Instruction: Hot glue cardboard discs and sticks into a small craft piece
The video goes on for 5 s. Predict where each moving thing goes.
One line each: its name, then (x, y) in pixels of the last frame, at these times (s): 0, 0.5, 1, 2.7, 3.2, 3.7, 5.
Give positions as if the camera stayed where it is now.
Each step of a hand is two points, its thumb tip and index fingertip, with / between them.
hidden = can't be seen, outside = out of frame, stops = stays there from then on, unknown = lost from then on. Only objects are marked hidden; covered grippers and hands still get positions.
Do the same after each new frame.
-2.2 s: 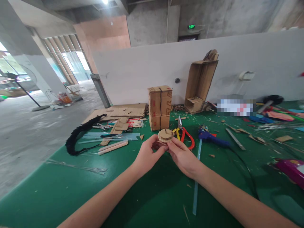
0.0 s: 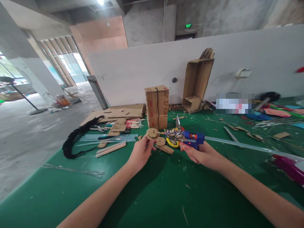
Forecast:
right hand: (181, 145)/(183, 150) (182, 150)/(184, 154) (183, 151)/(188, 157) (182, 151)/(180, 150) (181, 151)/(178, 151) (182, 149)/(180, 149) (180, 152)/(183, 156)

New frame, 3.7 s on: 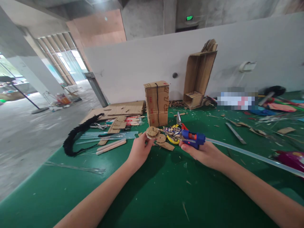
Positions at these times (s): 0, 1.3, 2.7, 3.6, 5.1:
blue hot glue gun: (188, 136) (187, 139) (185, 141) stops
right hand: (182, 146)/(180, 146) (180, 149)/(183, 153) (178, 152)/(183, 154) stops

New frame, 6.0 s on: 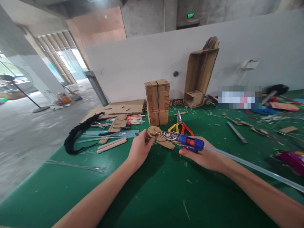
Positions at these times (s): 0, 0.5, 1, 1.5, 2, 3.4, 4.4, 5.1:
left hand: (155, 137)/(153, 136) (155, 137)/(153, 137) (156, 138)/(153, 136) (157, 138)/(154, 136) (158, 139)/(155, 136) (158, 139)/(156, 141) (155, 139)/(157, 142) (157, 139)/(159, 142)
right hand: (179, 150)/(185, 152) (179, 152)/(185, 153) (178, 152)/(182, 152) (178, 151)/(181, 151) (177, 153)/(176, 148) stops

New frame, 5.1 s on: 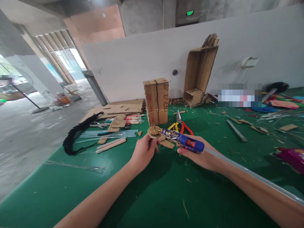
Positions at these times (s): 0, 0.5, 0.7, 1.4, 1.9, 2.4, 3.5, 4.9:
left hand: (156, 138)/(158, 141) (156, 137)/(154, 137) (157, 137)/(156, 136) (158, 136)/(158, 137) (157, 135)/(159, 140) (155, 134)/(157, 142) (156, 134)/(156, 135) (153, 135)/(155, 131)

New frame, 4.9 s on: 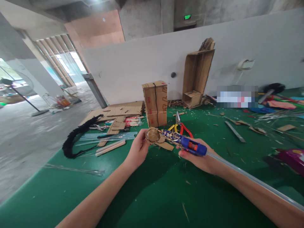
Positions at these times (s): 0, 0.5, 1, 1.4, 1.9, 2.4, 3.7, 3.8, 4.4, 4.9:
left hand: (151, 137)/(153, 133) (152, 137)/(154, 136) (152, 135)/(154, 134) (151, 135)/(154, 134) (153, 137)/(156, 135) (155, 138)/(157, 140) (154, 137)/(156, 144) (154, 137)/(156, 145) (155, 137)/(158, 144) (158, 139)/(158, 142)

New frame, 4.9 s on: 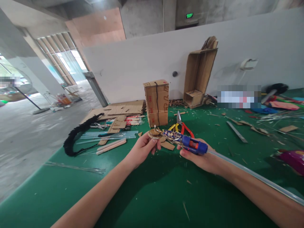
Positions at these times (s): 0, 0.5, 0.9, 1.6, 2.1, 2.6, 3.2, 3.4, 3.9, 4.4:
blue hot glue gun: (189, 142) (187, 143) (186, 144) (187, 141) (185, 144) (189, 142) (185, 146) stops
left hand: (159, 138)/(159, 141) (159, 138)/(158, 139) (159, 138)/(157, 139) (160, 139)/(162, 141) (161, 140)/(159, 140) (159, 139)/(158, 137) (161, 141)/(155, 144) (163, 142)/(153, 144) (163, 141)/(160, 138) (161, 139)/(158, 139)

